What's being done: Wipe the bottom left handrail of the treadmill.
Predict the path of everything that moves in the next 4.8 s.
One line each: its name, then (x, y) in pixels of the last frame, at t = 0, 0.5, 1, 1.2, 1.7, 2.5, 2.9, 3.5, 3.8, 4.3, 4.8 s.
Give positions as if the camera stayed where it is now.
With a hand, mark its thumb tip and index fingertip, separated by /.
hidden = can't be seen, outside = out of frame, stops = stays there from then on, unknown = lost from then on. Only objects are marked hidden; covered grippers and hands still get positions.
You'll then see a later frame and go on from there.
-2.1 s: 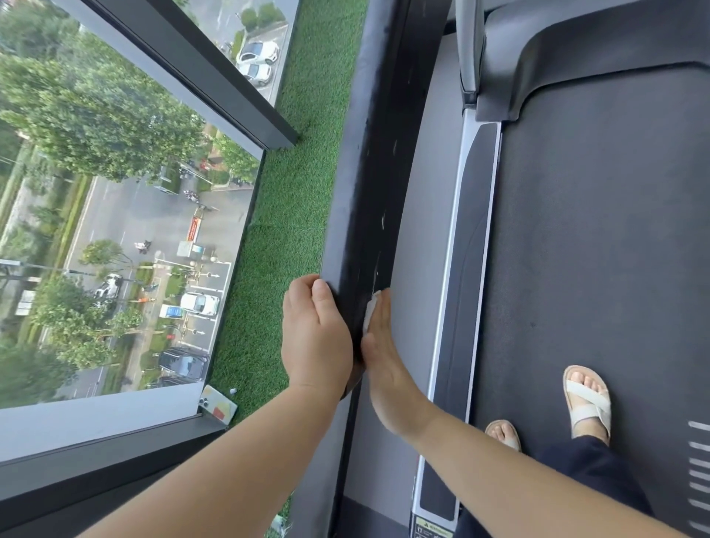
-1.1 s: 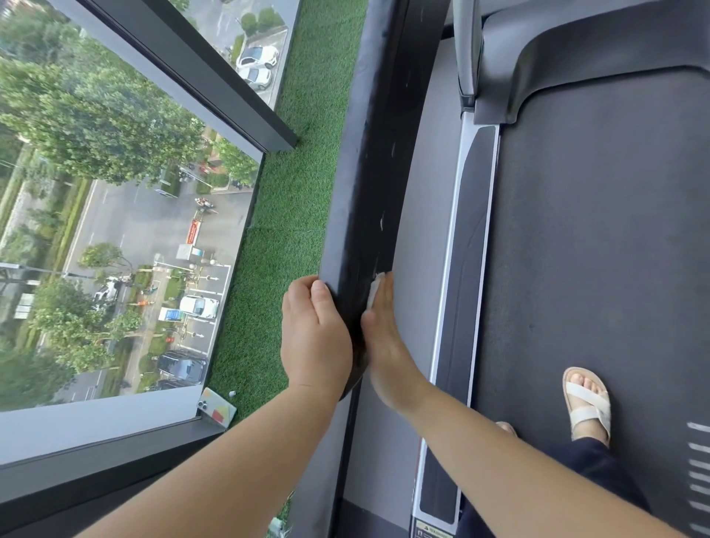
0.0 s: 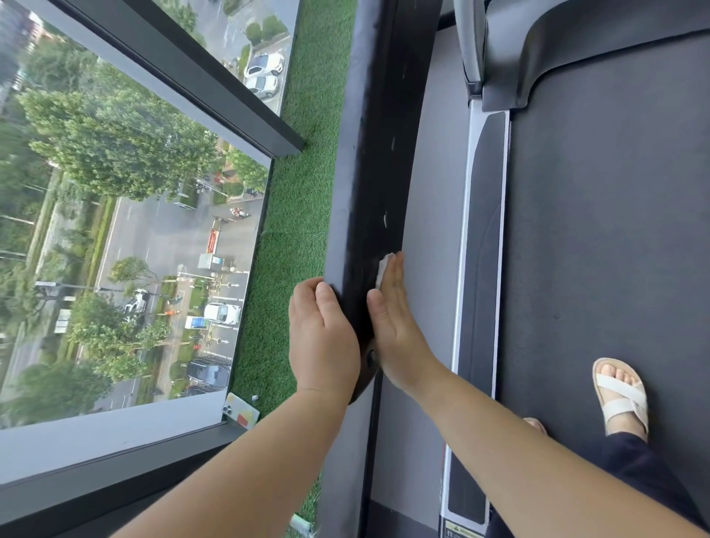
white wet wipe: (383, 268) (387, 268) (365, 278) (383, 255) (374, 256) (393, 226) (390, 223) (374, 218) (373, 212) (393, 197) (381, 180)
left hand: (319, 284)/(331, 283) (320, 280)/(332, 277) (331, 205)/(342, 206) (328, 206)/(339, 204) (330, 208)/(339, 207) (332, 208)/(338, 205) (331, 208)/(340, 206) (332, 208)/(341, 207) (331, 208)/(338, 205) (330, 211)/(337, 206) (335, 205)/(340, 205)
right hand: (370, 282)/(392, 250) (370, 279)/(395, 251) (354, 310)/(374, 260) (370, 263)/(391, 236) (367, 274)/(382, 235) (378, 230)/(400, 209) (381, 224)/(398, 207) (373, 229)/(382, 200) (361, 228)/(380, 196) (378, 199)/(400, 185) (362, 182)/(388, 166)

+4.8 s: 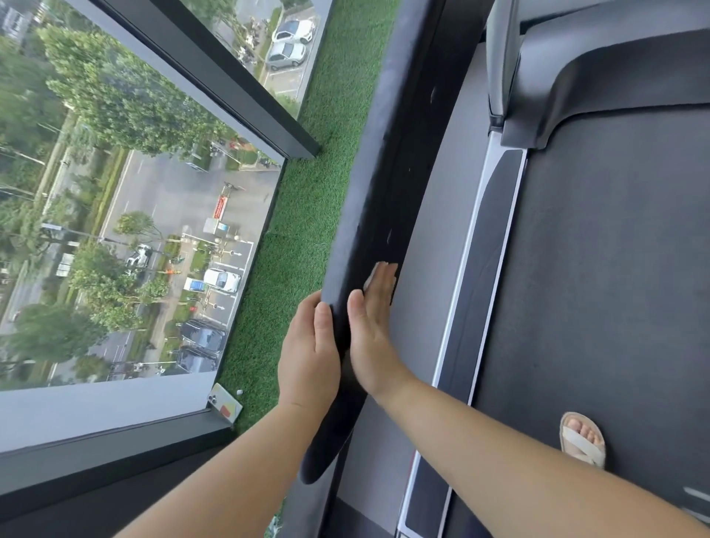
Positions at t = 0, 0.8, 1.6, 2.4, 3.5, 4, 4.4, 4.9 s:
white wet wipe: (372, 276) (383, 262) (391, 245) (382, 230) (396, 202) (403, 214) (403, 209) (400, 194)
left hand: (323, 305)/(331, 288) (346, 176)/(351, 187) (347, 171)/(357, 178) stops
right hand: (352, 282)/(382, 257) (368, 278)/(396, 247) (371, 259)/(402, 230) (364, 248)/(393, 215) (380, 204)/(407, 189) (385, 220)/(414, 199) (388, 211)/(413, 193) (383, 196)/(410, 183)

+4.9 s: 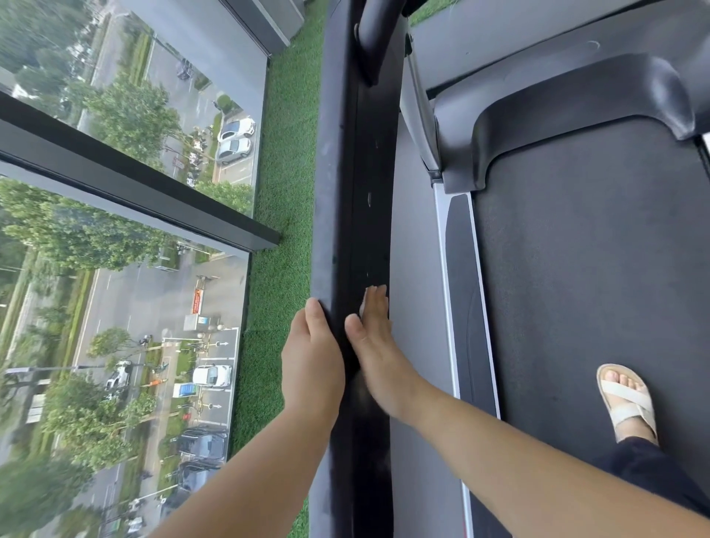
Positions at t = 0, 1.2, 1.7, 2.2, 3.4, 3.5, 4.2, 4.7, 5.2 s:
white wet wipe: (364, 302) (368, 287) (361, 283) (360, 273) (370, 246) (364, 244) (367, 232) (355, 230) (368, 222)
left hand: (305, 301)/(321, 296) (327, 225)/(319, 226) (327, 224)/(316, 222) (328, 224)/(317, 223) (328, 224)/(317, 225) (329, 224)/(316, 223) (329, 226)/(314, 222) stops
right hand: (347, 315)/(371, 283) (355, 298)/(375, 268) (349, 291)/(371, 260) (348, 287)/(367, 251) (362, 261)/(376, 229) (354, 260)/(371, 227) (353, 237)/(372, 217) (346, 243)/(362, 211) (359, 232)/(375, 207)

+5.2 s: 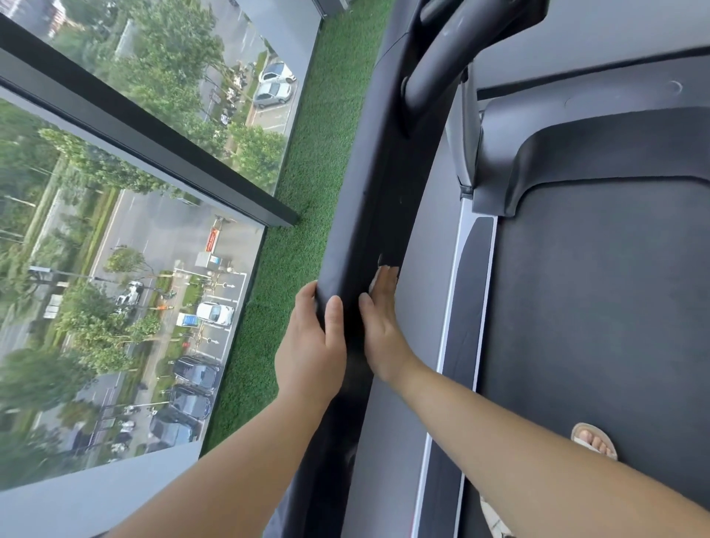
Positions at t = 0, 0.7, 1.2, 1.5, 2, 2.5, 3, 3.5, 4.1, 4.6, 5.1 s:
white wet wipe: (374, 281) (365, 290) (377, 268) (383, 271) (366, 272) (377, 265) (386, 255) (372, 251) (391, 237) (376, 230) (381, 218)
left hand: (332, 296)/(318, 277) (337, 291)/(323, 283) (356, 208)/(338, 199) stops
right hand: (362, 292)/(385, 263) (352, 303)/(376, 268) (367, 272)/(390, 251) (366, 280)/(396, 256) (353, 284)/(378, 250) (368, 276)/(386, 246) (377, 256)/(398, 240) (355, 268)/(384, 233) (375, 236)/(402, 220) (361, 234)/(390, 211) (375, 221)/(395, 199)

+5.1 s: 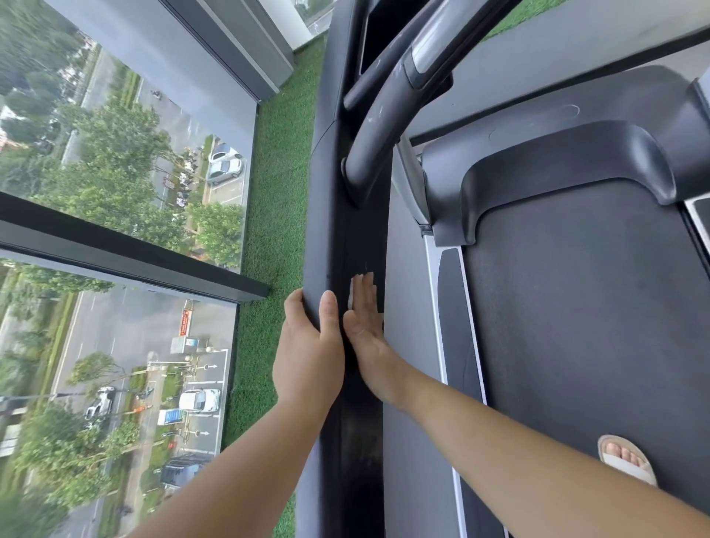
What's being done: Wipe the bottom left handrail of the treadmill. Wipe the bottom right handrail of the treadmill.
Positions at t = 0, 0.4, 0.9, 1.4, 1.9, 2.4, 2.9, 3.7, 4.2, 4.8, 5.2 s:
white wet wipe: (351, 294) (358, 278) (367, 267) (357, 260) (352, 241) (366, 224) (359, 227) (361, 238) (375, 242) (358, 239) (353, 189)
left hand: (323, 292)/(305, 283) (323, 292)/(311, 286) (328, 232)/(305, 230) (325, 233)/(306, 231) (327, 233)/(306, 230) (327, 234)/(306, 232) (327, 233)/(307, 231) (328, 235)/(306, 235) (326, 236)/(305, 236) (327, 234)/(304, 234) (327, 225)/(299, 212)
right hand: (345, 301)/(360, 271) (347, 284)/(363, 257) (355, 272)/(372, 251) (345, 261)/(365, 238) (340, 251)/(359, 221) (360, 227)/(373, 210) (349, 232)/(365, 210) (361, 233)/(347, 212) (378, 237)/(370, 225) (357, 229)/(349, 222) (353, 181)/(327, 174)

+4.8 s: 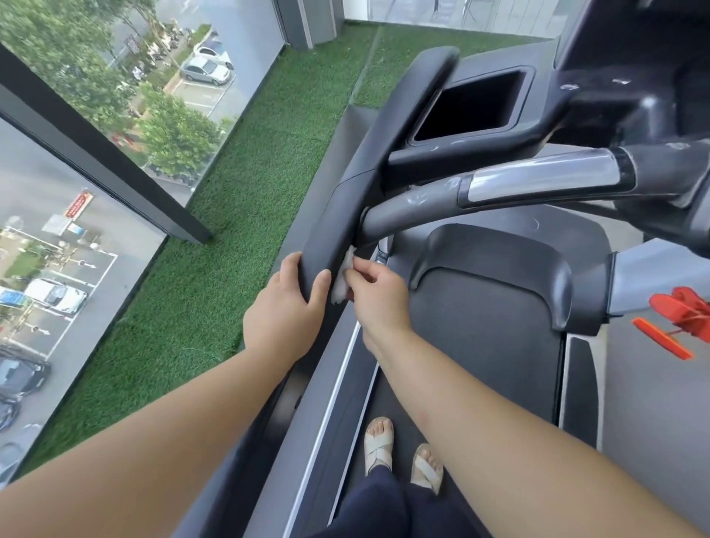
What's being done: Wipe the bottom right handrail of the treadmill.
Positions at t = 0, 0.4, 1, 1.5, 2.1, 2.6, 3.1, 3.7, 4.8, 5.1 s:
white wet wipe: (343, 277) (372, 259) (406, 196) (420, 192) (426, 193) (436, 159) (433, 178) (385, 186) (376, 238) (361, 240)
left hand: (323, 268)/(299, 249) (327, 261)/(305, 230) (355, 221)/(349, 182) (355, 219)/(351, 182) (354, 215)/(350, 180) (353, 217)/(349, 181) (354, 216)/(350, 181) (354, 216)/(350, 181) (332, 219)/(342, 188) (324, 218)/(339, 191)
right hand: (347, 270)/(342, 258) (375, 250)/(359, 237) (408, 184)/(399, 187) (427, 178)/(413, 185) (440, 191)/(435, 195) (442, 147)/(430, 153) (432, 164)/(428, 177) (384, 175)/(385, 182) (374, 224)/(394, 233) (363, 224)/(371, 233)

